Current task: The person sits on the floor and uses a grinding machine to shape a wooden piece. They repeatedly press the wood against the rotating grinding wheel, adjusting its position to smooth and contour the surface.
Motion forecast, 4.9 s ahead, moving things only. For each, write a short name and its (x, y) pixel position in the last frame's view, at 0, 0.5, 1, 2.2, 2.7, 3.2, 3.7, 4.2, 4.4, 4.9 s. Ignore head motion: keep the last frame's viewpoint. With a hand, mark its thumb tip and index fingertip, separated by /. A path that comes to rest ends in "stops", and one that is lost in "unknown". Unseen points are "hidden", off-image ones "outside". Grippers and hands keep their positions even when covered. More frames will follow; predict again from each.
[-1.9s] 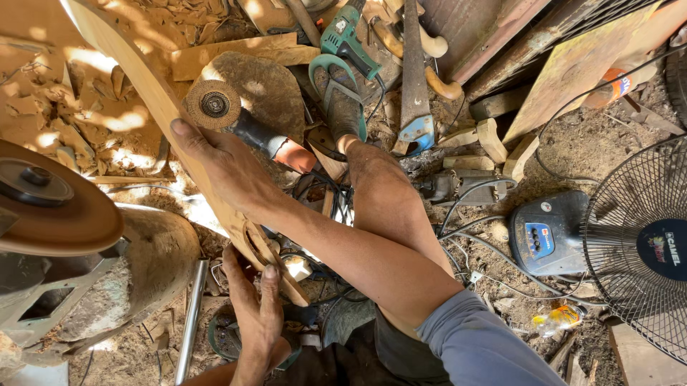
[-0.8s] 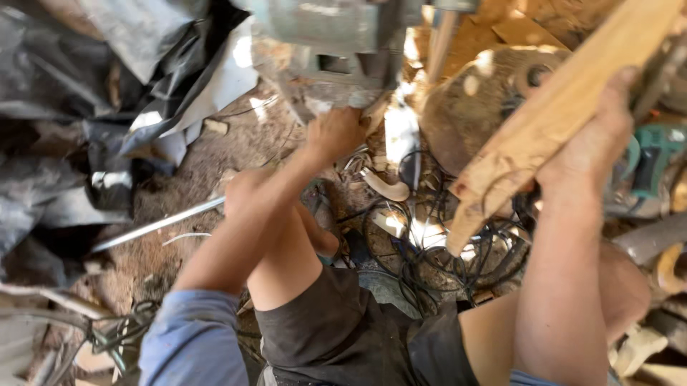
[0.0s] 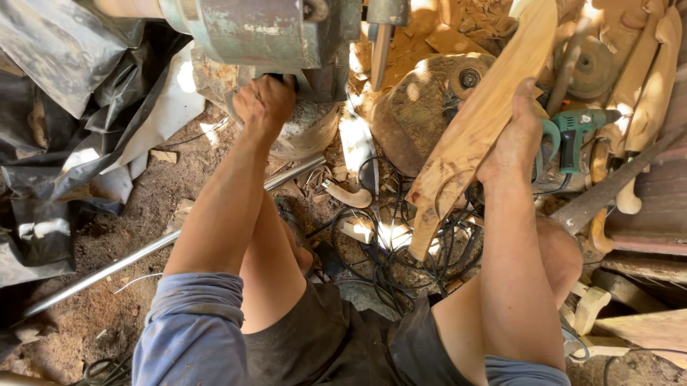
long curved wooden sheath piece: (480, 123) (474, 125) (473, 120) (472, 115) (483, 99) (493, 104) stops
left hand: (285, 76)/(277, 105) (281, 63)/(275, 98) (321, 122)/(310, 139) (386, 202)/(375, 186) (413, 195)/(415, 166) (410, 190)/(409, 161) (409, 186)/(410, 158) (408, 187)/(409, 160) (408, 187)/(408, 160) (411, 189)/(412, 168)
right hand: (536, 82)/(492, 80) (528, 80)/(480, 79) (521, 75)/(479, 81) (523, 77)/(483, 70) (573, 75)/(507, 51) (589, 82)/(527, 54) (586, 80)/(521, 54) (580, 80)/(525, 55) (580, 81)/(519, 55) (581, 81)/(516, 58)

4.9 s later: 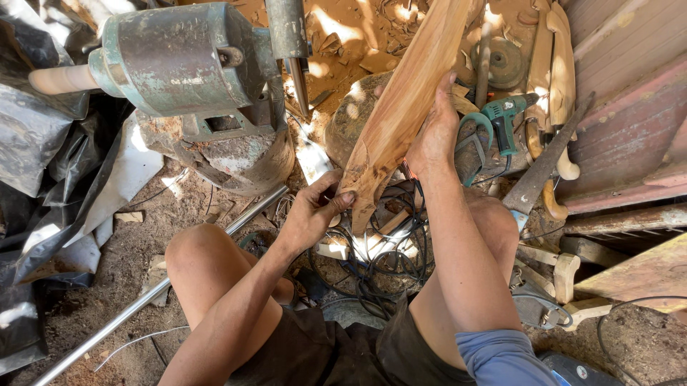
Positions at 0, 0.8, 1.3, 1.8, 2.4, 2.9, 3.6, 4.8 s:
long curved wooden sheath piece: (397, 110) (397, 111) (397, 112) (392, 115) (370, 142) (366, 157) stops
left hand: (351, 198)/(351, 179) (350, 199)/(351, 176) (351, 199)/(352, 184) (353, 194)/(340, 169) (374, 221)/(341, 168) (368, 226)/(340, 177) (374, 232)/(349, 181) (372, 232)/(346, 179)
right hand: (457, 78)/(408, 69) (455, 78)/(407, 69) (454, 80)/(412, 70) (439, 84)/(415, 80) (395, 97)/(381, 124) (391, 99)/(377, 115) (392, 97)/(393, 94) (375, 104)/(394, 90)

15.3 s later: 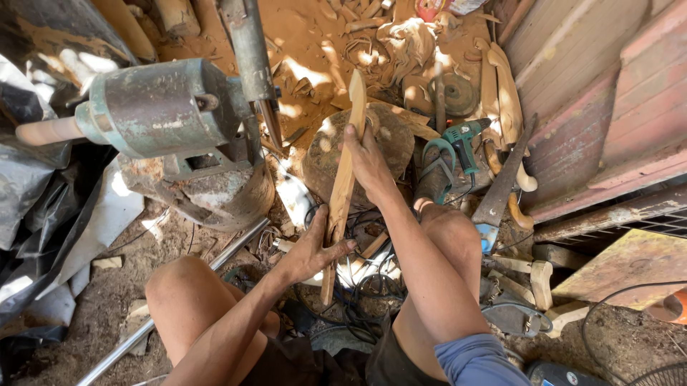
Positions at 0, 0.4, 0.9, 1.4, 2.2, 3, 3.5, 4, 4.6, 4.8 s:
long curved wooden sheath piece: (343, 182) (336, 182) (336, 185) (337, 182) (341, 184) (340, 186) (356, 170) (354, 166) (345, 163) (340, 166)
left hand: (352, 245)/(323, 208) (349, 245)/(315, 205) (349, 249)/(319, 208) (350, 246)/(319, 207) (352, 248)/(321, 206) (354, 248)/(321, 205) (301, 235)/(292, 228) (280, 242)/(277, 230) (255, 225)/(249, 205) (232, 224)/(227, 217)
right hand: (350, 128)/(354, 119) (347, 124)/(351, 121) (347, 128)/(352, 124) (350, 128)/(351, 125) (354, 129)/(355, 125) (350, 131)/(355, 126) (371, 122)/(376, 113) (359, 112)/(355, 116) (361, 110)/(350, 118) (354, 114)/(346, 116)

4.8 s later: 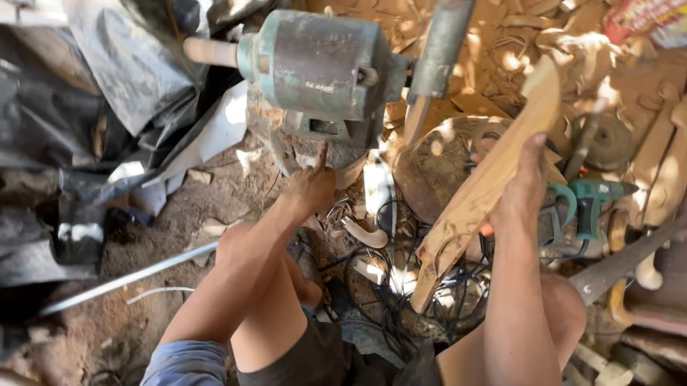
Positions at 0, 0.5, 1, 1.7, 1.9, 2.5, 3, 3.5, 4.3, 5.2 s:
long curved wooden sheath piece: (485, 184) (484, 188) (486, 188) (498, 200) (494, 193) (488, 198) (502, 196) (479, 197) (428, 140) (427, 146)
left hand: (335, 189)/(330, 179) (343, 179)/(334, 147) (350, 172)/(338, 147) (339, 166)/(330, 141) (341, 167)/(332, 138) (358, 221)/(372, 227) outside (474, 276)/(428, 206) (446, 181)/(417, 164) (448, 174)/(420, 160)
right hand: (544, 138)/(516, 128) (540, 136)/(513, 131) (544, 137)/(514, 131) (554, 148)/(520, 143) (552, 147)/(523, 136) (550, 150)/(514, 140) (582, 144)/(522, 131) (536, 138)/(499, 129) (447, 104)/(434, 97) (441, 102)/(430, 97)

